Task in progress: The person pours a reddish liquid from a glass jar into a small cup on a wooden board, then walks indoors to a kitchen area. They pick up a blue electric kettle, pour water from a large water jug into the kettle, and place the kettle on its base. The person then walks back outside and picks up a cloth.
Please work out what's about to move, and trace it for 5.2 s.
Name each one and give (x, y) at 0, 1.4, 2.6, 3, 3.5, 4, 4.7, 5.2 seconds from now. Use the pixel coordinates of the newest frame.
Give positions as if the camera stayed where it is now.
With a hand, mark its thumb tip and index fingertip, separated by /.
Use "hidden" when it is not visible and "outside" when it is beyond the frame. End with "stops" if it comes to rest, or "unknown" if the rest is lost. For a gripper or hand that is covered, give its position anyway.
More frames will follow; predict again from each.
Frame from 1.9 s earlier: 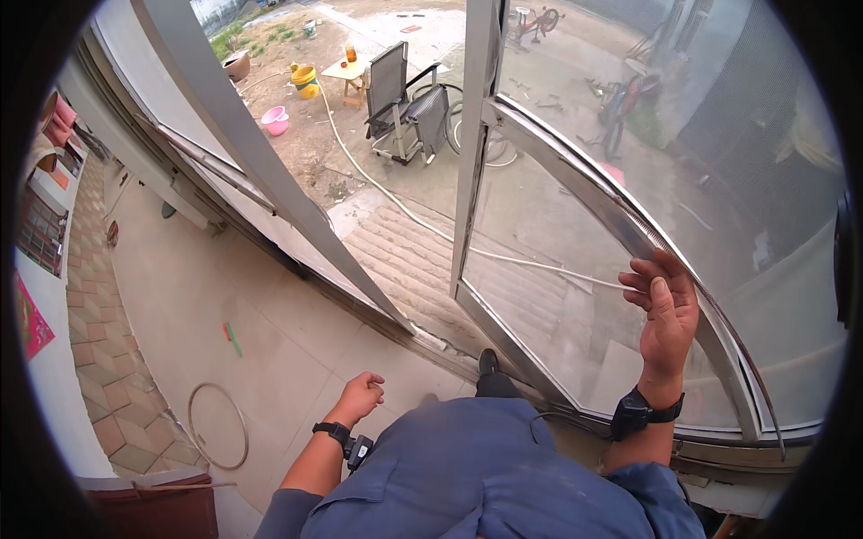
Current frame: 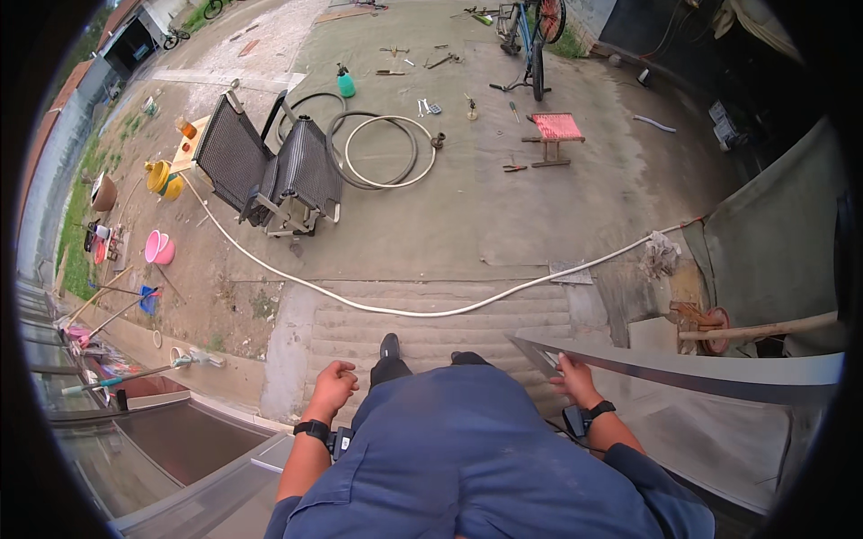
metal-framed glass door: (674, 404) (591, 523) stops
left hand: (353, 377)/(354, 368) (370, 227)/(374, 225) (454, 117)/(457, 119) (514, 99)/(516, 102) (570, 114)/(571, 118) (613, 131)/(611, 135) (615, 158)/(611, 160) (611, 161)/(606, 163)
right hand: (561, 356)/(559, 359) (494, 378)/(491, 382) (554, 207)/(555, 216) (577, 215)/(577, 224) (606, 237)/(603, 246) (669, 226)/(669, 235) (654, 246)/(656, 254) (663, 253)/(661, 257)

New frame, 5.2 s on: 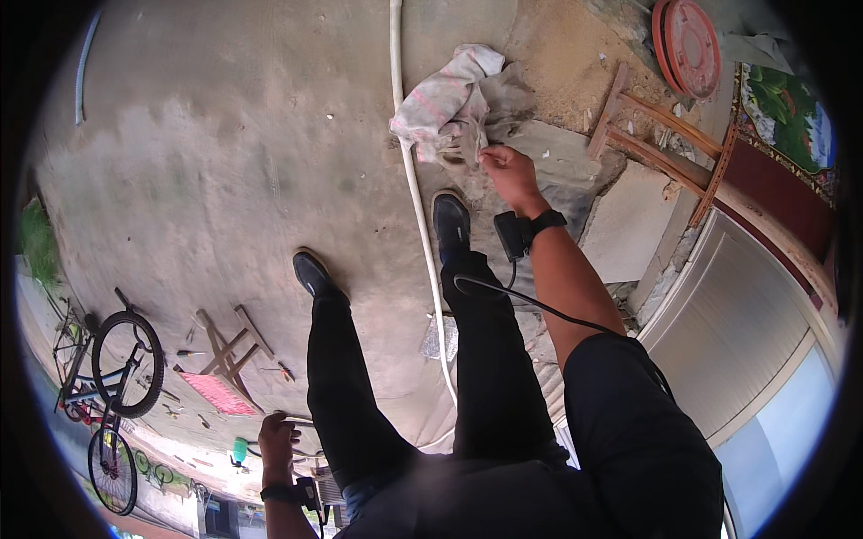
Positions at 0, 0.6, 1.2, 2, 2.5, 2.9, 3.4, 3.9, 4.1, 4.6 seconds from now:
grey-brown cloth rag: (485, 119) (364, 530) (112, 424) (135, 493) (234, 524) outside outside hidden (129, 513) (129, 487)
left hand: (287, 428)/(285, 415) (220, 469)/(261, 428) (107, 471)/(98, 438) (127, 494)/(134, 487) (152, 497)/(166, 495) unknown
right hand: (478, 159)/(482, 155) outside outside/(270, 522) outside/(406, 433) outside unknown

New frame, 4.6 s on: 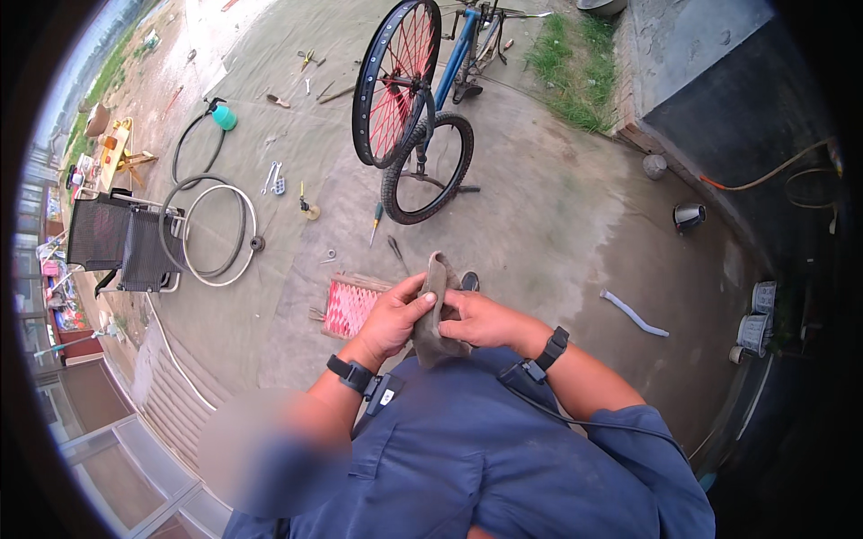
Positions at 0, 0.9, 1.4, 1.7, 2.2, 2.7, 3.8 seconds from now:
grey-brown cloth rag: (436, 317) (333, 186) (354, 44) (388, 28) (381, 48) (368, 87) (377, 63)
left hand: (434, 294)/(439, 275) (311, 171)/(315, 165) (352, 42)/(353, 31) (383, 46)/(386, 30) (376, 78)/(385, 56) (360, 115)/(374, 84) (369, 96)/(384, 63)
right hand: (438, 326)/(423, 308) (438, 151)/(434, 150) (401, 73)/(407, 59) (391, 80)/(396, 63) (392, 65)/(405, 47) (405, 37)/(410, 31) (421, 13)/(414, 14)

